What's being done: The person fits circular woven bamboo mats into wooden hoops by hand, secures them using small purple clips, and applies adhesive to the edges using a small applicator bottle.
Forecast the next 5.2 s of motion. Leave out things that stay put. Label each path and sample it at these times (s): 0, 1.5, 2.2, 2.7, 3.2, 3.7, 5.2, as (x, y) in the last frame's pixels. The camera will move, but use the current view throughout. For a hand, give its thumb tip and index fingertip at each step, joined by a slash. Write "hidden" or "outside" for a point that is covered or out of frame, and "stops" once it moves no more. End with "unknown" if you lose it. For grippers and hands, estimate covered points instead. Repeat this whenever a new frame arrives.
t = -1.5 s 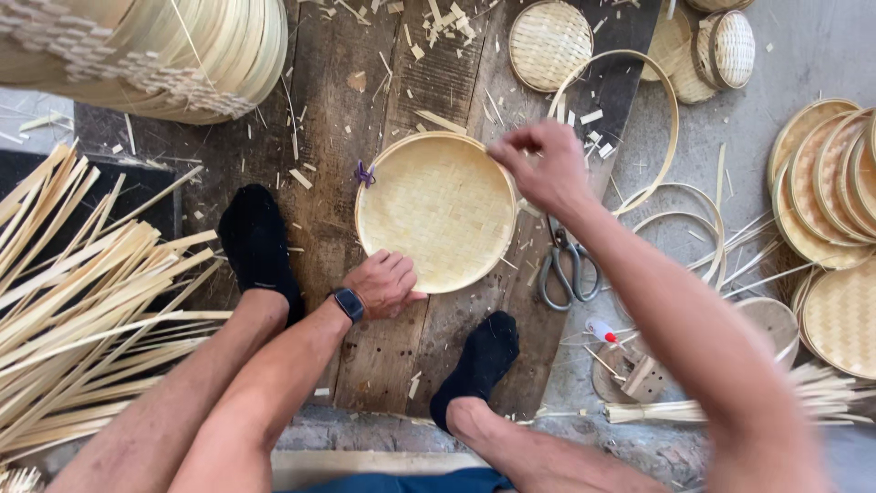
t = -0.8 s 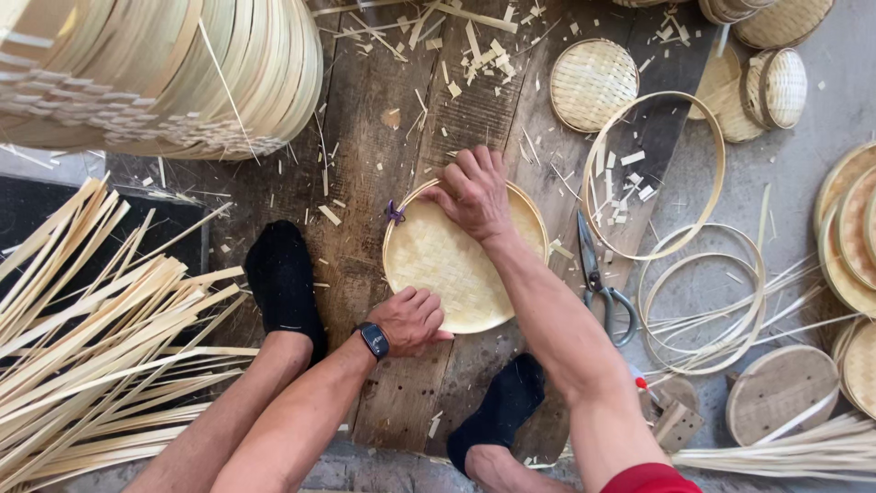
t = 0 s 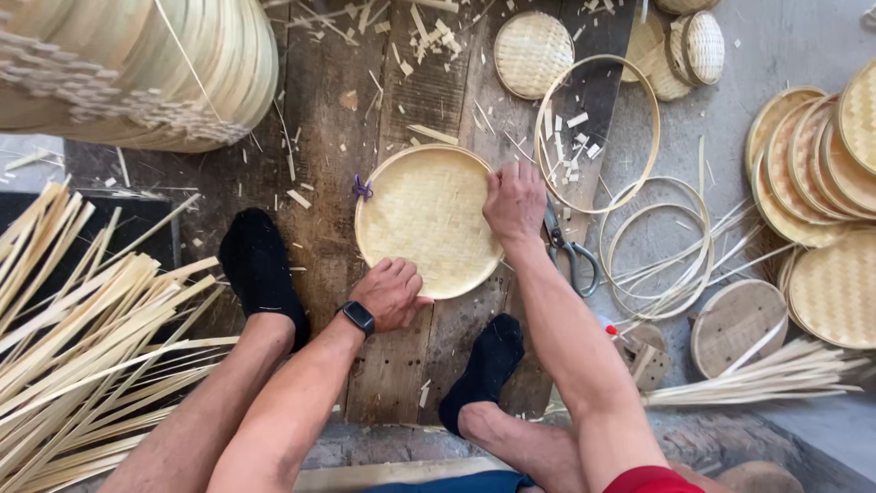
round woven bamboo tray: (431, 222) (432, 220) (428, 208) (428, 210) (425, 208) (422, 214) (412, 219)
small purple clip: (360, 189) (350, 218) (343, 222) (342, 225) (341, 223) (342, 251) (337, 268)
left hand: (428, 300)/(410, 289) (403, 291)/(400, 290) (406, 288)/(409, 290) (400, 287)/(413, 289) (404, 290)/(410, 285) (397, 287)/(398, 288) (382, 285)/(366, 294)
right hand: (484, 178)/(499, 181) (451, 307)/(446, 296) (449, 295)/(435, 292) (442, 293)/(434, 291) (440, 288)/(436, 292) (427, 310)/(429, 298) (521, 322)/(537, 318)

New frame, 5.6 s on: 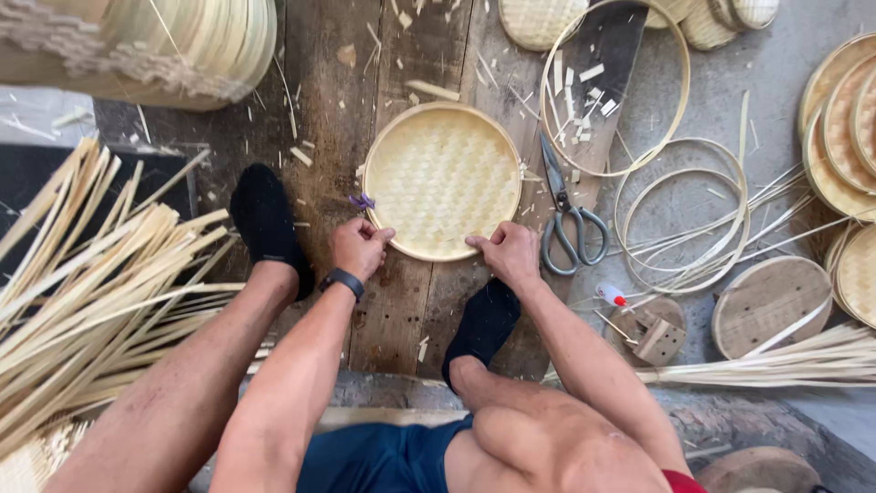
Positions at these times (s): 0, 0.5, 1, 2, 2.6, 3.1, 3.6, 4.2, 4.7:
round woven bamboo tray: (442, 181) (439, 182) (432, 181) (430, 184) (431, 183) (419, 169) (428, 179) (421, 166) (495, 221)
small purple clip: (361, 201) (360, 182) (369, 130) (448, 105) (510, 205) hidden hidden hidden hidden
left hand: (391, 232)/(378, 241) (416, 247)/(406, 264) (424, 250)/(409, 247) (448, 262)/(438, 260) (434, 259)/(439, 257) (442, 250)/(429, 245) (417, 247)/(417, 243) (442, 244)/(429, 241) (509, 234)/(534, 198)
right hand: (470, 241)/(497, 251) (479, 243)/(498, 259) (497, 232)/(511, 244) (479, 239)/(501, 248) (519, 195)/(520, 197) (476, 219)/(498, 227) (482, 235)/(499, 231) (471, 223)/(496, 223) (538, 242)/(545, 220)

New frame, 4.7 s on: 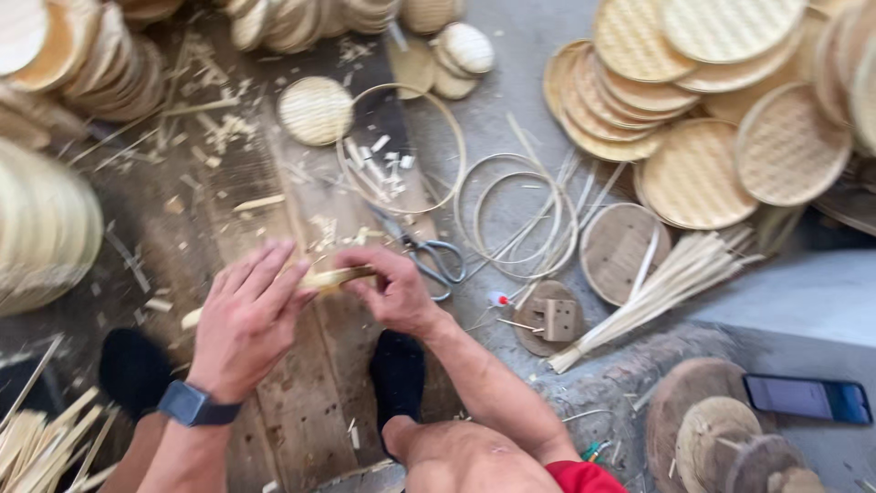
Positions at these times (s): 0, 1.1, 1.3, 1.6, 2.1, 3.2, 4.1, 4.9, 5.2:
round woven bamboo mat: hidden hidden hidden outside (265, 281) (278, 302) stops
bamboo hoop: (401, 148) (401, 148) (401, 148) (407, 155) (451, 187) (306, 314) stops
small purple clip: hidden hidden hidden hidden hidden hidden (327, 258) (267, 223) (260, 225)
left hand: (303, 295)/(304, 259) (155, 323)/(142, 299) (112, 333)/(103, 306) outside (284, 377)/(293, 347) (249, 250)/(244, 235) (245, 244)/(238, 246) stops
right hand: (355, 289)/(348, 269) (515, 214)/(514, 217) (441, 219)/(444, 204) (418, 221)/(416, 214) (506, 198)/(508, 192) (319, 242)/(323, 241) (310, 250)/(310, 234) (269, 228)/(261, 208) (261, 236)/(261, 209)

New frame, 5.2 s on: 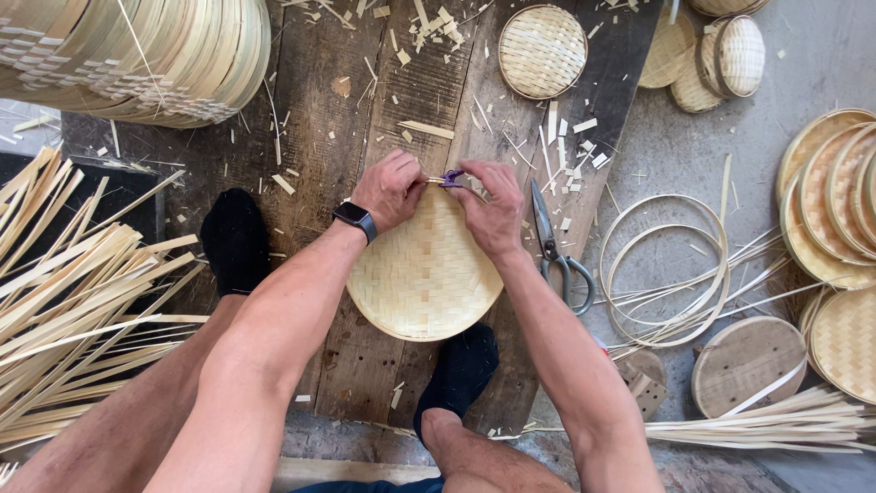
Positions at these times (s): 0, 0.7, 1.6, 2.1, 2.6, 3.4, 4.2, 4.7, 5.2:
round woven bamboo mat: (424, 262) (427, 257) (433, 262) (456, 279) stops
bamboo hoop: (424, 260) (429, 262) (433, 260) (427, 286) (527, 393) (540, 413) (515, 404) (481, 320) (479, 322)
small purple clip: (452, 178) (457, 177) (460, 180) (433, 277) stops
left hand: (422, 182)/(417, 180) (384, 333)/(373, 316) (415, 214)/(405, 199) (418, 198)/(423, 193) (526, 384)/(510, 373) (527, 388)/(522, 378) (507, 387)/(504, 379) (480, 273)/(481, 262) (475, 283)/(475, 267)
right hand: (450, 193)/(466, 165) (441, 342)/(451, 333) (462, 214)/(484, 178) (463, 263)/(496, 221) (554, 387)/(535, 365) (570, 414)/(558, 393) (523, 384)/(505, 363) (528, 296)/(534, 261) (525, 291)/(528, 265)

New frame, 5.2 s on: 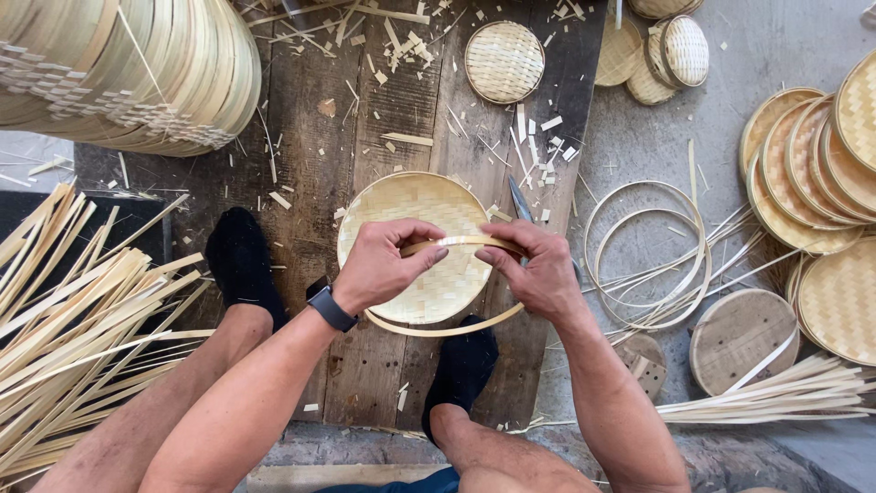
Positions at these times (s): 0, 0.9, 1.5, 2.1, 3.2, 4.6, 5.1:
bamboo hoop: (445, 286) (414, 246) (413, 245) (418, 245) (419, 249) (411, 241) (409, 238)
small purple clip: (403, 256) (403, 256) (440, 203) (433, 164) (439, 180) (424, 175) (366, 178)
left hand: (439, 252)/(438, 239) (400, 178)/(402, 171) (399, 175)/(397, 174) (404, 175)/(404, 170) (383, 322)/(378, 312) (389, 322)/(377, 309) (397, 321)/(377, 312)
right hand: (484, 253)/(484, 230) (472, 200)/(479, 201) (442, 217)/(441, 198) (447, 183)/(445, 166) (438, 329)/(439, 320) (424, 335)/(423, 310) (460, 297)/(461, 269)

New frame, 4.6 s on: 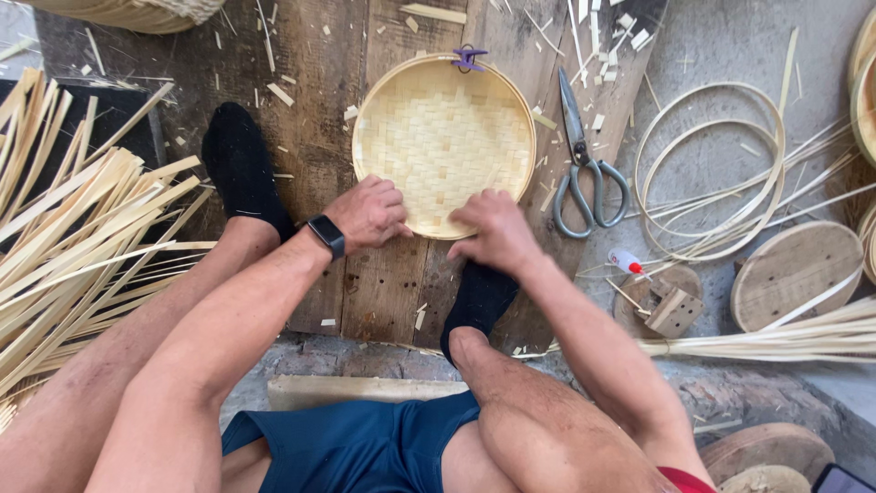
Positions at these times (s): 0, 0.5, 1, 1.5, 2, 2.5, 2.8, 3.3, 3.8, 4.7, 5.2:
round woven bamboo mat: (443, 145) (441, 142) (446, 139) (443, 135) (443, 136) (453, 143) (448, 143) (451, 142) (444, 133) (443, 124) (444, 120)
bamboo hoop: (443, 145) (441, 142) (446, 139) (443, 135) (443, 136) (453, 143) (448, 143) (451, 142) (444, 133) (443, 124) (444, 120)
small purple clip: (468, 59) (395, 63) (401, 69) (400, 61) (402, 66) (410, 70) (401, 63) (401, 62) (393, 57) (356, 97) (354, 96)
left hand: (414, 236)/(402, 221) (423, 235)/(402, 224) (435, 225)/(413, 213) (432, 224)/(411, 209) (435, 218)/(416, 208) (440, 230)/(422, 222) (435, 235)/(418, 224) (434, 234)/(430, 227) (439, 227)/(430, 226) (416, 218)/(417, 213) (421, 215)/(418, 214)
right hand: (452, 252)/(453, 225) (499, 213)/(504, 181) (522, 97)/(532, 95) (431, 49)/(462, 37) (470, 45)/(497, 61) (537, 147)/(552, 152) (501, 207)/(511, 171) (473, 236)/(477, 229) (472, 226)/(476, 221) (446, 225)/(448, 216) (450, 219)/(452, 219)

